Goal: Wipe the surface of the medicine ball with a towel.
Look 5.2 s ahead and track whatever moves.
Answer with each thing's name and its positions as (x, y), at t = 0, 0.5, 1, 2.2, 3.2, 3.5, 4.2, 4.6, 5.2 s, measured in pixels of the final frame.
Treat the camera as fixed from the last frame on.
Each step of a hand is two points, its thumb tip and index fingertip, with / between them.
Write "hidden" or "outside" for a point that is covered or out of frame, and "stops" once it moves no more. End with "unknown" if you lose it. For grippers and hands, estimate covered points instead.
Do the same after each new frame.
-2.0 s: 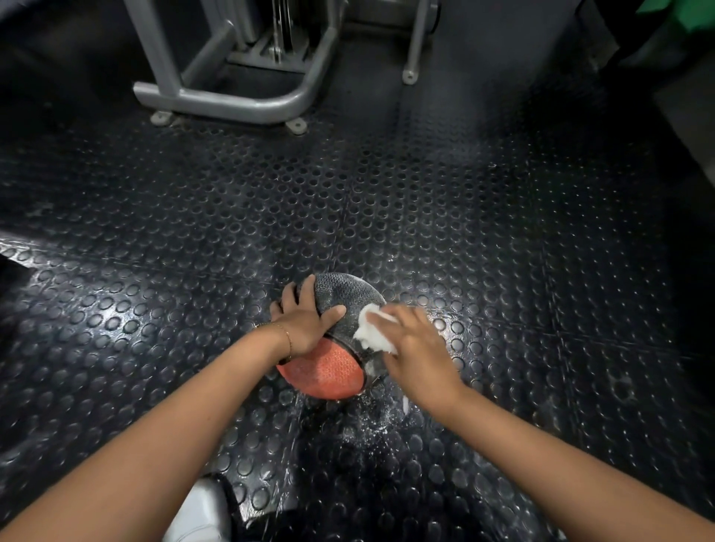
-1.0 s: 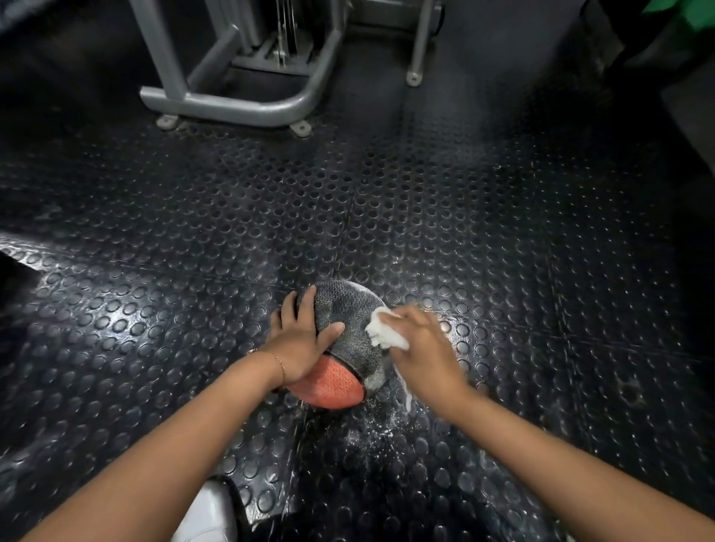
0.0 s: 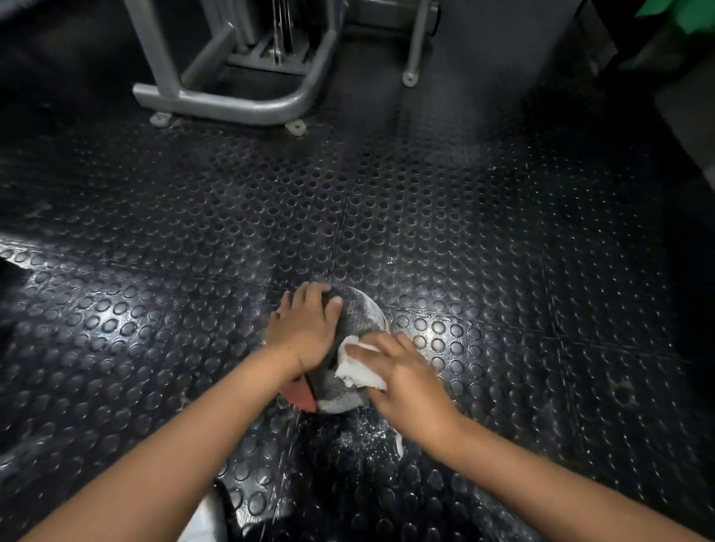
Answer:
orange and black medicine ball: (333, 349) (320, 351) (322, 357) (315, 359) (326, 362) (319, 361) (338, 362) (350, 365) (358, 361)
white towel: (360, 364) (362, 341) (365, 370) (370, 331) (372, 308) (359, 313) (371, 296) (383, 300) (389, 335)
left hand: (333, 297)/(328, 283) (317, 301)/(315, 299) (326, 306)/(327, 305) (316, 308)/(320, 304) (336, 302)/(341, 285) (326, 313)/(330, 289) (353, 375)/(337, 289) (370, 393)/(353, 295) (381, 393)/(365, 293)
right hand: (363, 387)/(344, 341) (354, 340)/(354, 314) (360, 375)/(357, 343) (362, 327)/(363, 313) (364, 310)/(361, 310) (351, 315)/(354, 318) (372, 295)/(369, 283) (382, 297)/(374, 288) (386, 338)/(369, 315)

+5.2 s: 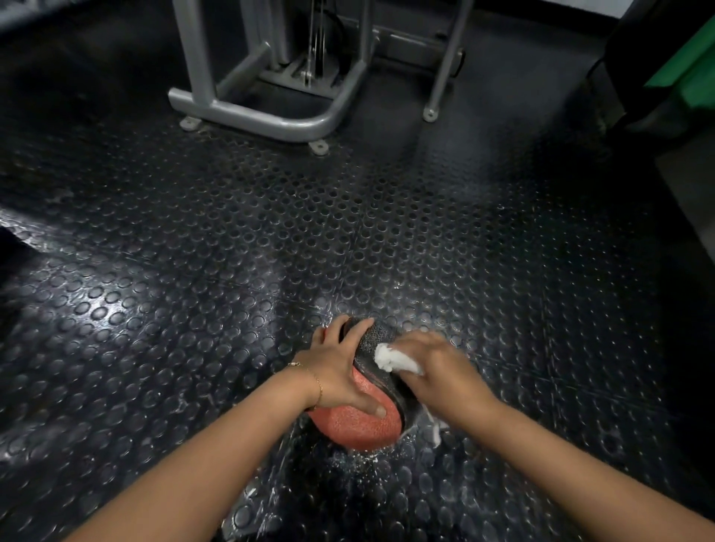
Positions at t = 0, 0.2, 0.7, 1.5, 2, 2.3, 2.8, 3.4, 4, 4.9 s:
orange and black medicine ball: (363, 383) (363, 385) (366, 384) (365, 388) (362, 379) (361, 381) (374, 390) stops
white towel: (398, 361) (412, 363) (401, 338) (414, 349) (409, 377) (401, 362) (410, 386) (418, 350) (415, 367) (410, 351)
left hand: (383, 417)/(376, 317) (380, 416)/(369, 316) (388, 412)/(372, 315) (386, 419)/(375, 318) (380, 398)/(368, 307) (373, 409)/(374, 312) (393, 429)/(368, 320) (400, 420)/(377, 317) stops
right hand: (394, 363)/(380, 339) (389, 334)/(397, 328) (390, 338)/(398, 307) (411, 344)/(405, 319) (412, 398)/(393, 364) (388, 368)/(381, 330) (393, 388)/(402, 371) (411, 334)/(404, 315) (406, 366)/(394, 348) (402, 342)/(393, 324)

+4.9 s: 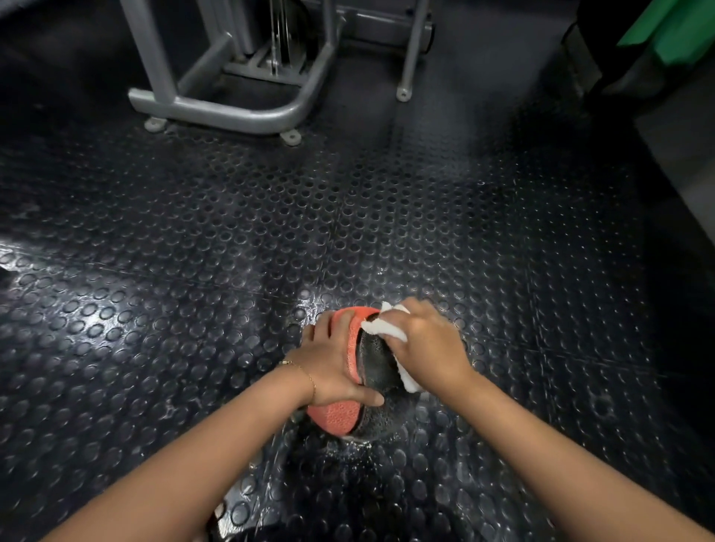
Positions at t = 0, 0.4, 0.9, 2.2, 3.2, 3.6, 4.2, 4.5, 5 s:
orange and black medicine ball: (360, 373) (362, 369) (363, 368) (359, 374) (358, 387) (359, 383) (353, 385) (342, 381) (340, 381)
white towel: (390, 335) (384, 324) (396, 317) (384, 346) (396, 374) (401, 357) (382, 349) (393, 350) (382, 366)
left hand: (382, 401)/(357, 303) (385, 395)/(355, 302) (386, 390)/(354, 300) (379, 409)/(363, 308) (382, 431)/(332, 329) (385, 423)/(326, 331) (368, 418)/(348, 312) (350, 414)/(328, 313) (353, 414)/(324, 316)
right hand: (380, 327)/(371, 310) (373, 310)/(371, 292) (387, 308)/(382, 291) (395, 357)/(375, 349) (399, 402)/(384, 369) (391, 345)/(383, 324) (376, 348)/(362, 324) (380, 338)/(372, 319) (375, 359)/(362, 334)

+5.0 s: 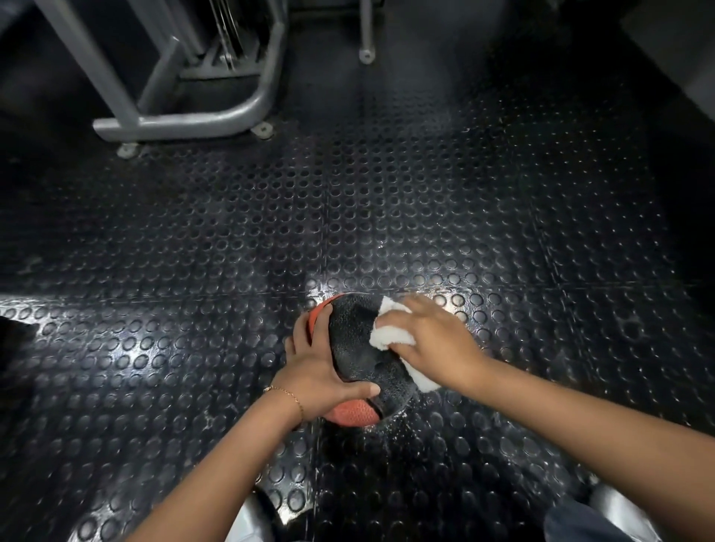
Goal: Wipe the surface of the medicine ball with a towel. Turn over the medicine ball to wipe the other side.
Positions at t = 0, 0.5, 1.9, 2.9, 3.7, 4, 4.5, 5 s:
orange and black medicine ball: (359, 360) (358, 358) (368, 364) (372, 374) (348, 339) (345, 339) (348, 337) (339, 352)
white towel: (397, 336) (412, 317) (420, 322) (411, 337) (372, 293) (384, 297) (400, 323) (390, 353)
left hand: (378, 389)/(331, 301) (383, 380)/(329, 296) (392, 407)/(359, 305) (399, 429)/(366, 320) (357, 324)/(304, 281) (358, 324)/(300, 288) (361, 314)/(300, 284) (368, 339)/(313, 270)
right hand: (388, 331)/(371, 310) (399, 306)/(390, 289) (410, 304)/(403, 292) (397, 327)/(384, 309) (360, 281)/(350, 269) (374, 283)/(371, 269) (396, 305)/(398, 288) (381, 342)/(376, 320)

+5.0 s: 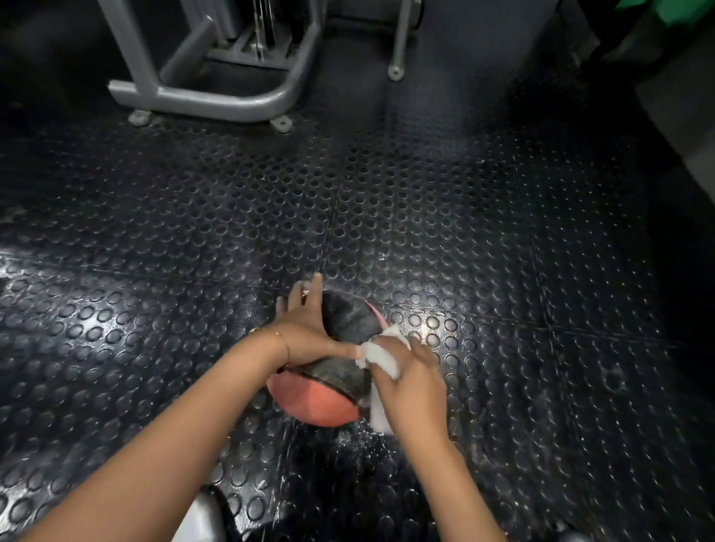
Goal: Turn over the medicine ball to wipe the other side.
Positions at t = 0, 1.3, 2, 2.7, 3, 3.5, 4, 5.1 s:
orange and black medicine ball: (330, 359) (323, 363) (322, 359) (317, 352) (309, 342) (302, 342) (298, 346) (300, 351)
white towel: (382, 369) (364, 312) (356, 307) (378, 357) (370, 343) (359, 338) (352, 349) (361, 351)
left hand: (362, 351)/(315, 271) (350, 381)/(315, 287) (359, 361)/(307, 284) (346, 339)/(294, 288) (343, 316)/(291, 286) (315, 309)/(278, 297) (311, 320)/(266, 300) (328, 343)/(286, 276)
right hand: (376, 356)/(373, 332) (353, 298)/(350, 284) (345, 301)/(337, 284) (375, 337)/(377, 321) (361, 322)/(362, 302) (350, 319)/(348, 302) (344, 330)/(342, 307) (352, 328)/(356, 313)

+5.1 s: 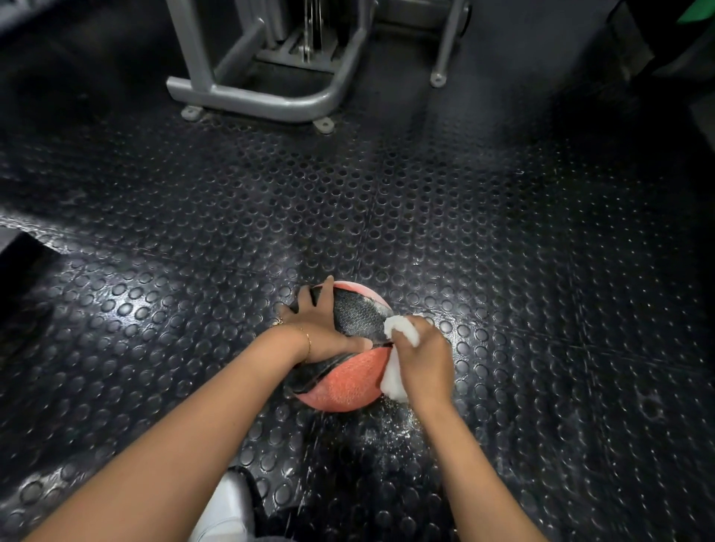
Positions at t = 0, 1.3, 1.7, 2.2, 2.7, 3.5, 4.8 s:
orange and black medicine ball: (338, 346) (348, 355) (349, 351) (341, 346) (336, 345) (338, 349) (339, 364)
left hand: (367, 342)/(328, 273) (380, 373)/(360, 289) (374, 364)/(356, 284) (368, 345)/(343, 274) (354, 343)/(332, 275) (355, 358)/(340, 279) (355, 401)/(342, 288)
right hand: (390, 329)/(394, 315) (399, 326)/(398, 313) (405, 326)/(404, 316) (398, 323)/(400, 310) (387, 338)/(390, 320) (384, 329)/(384, 313) (380, 348)/(374, 322)

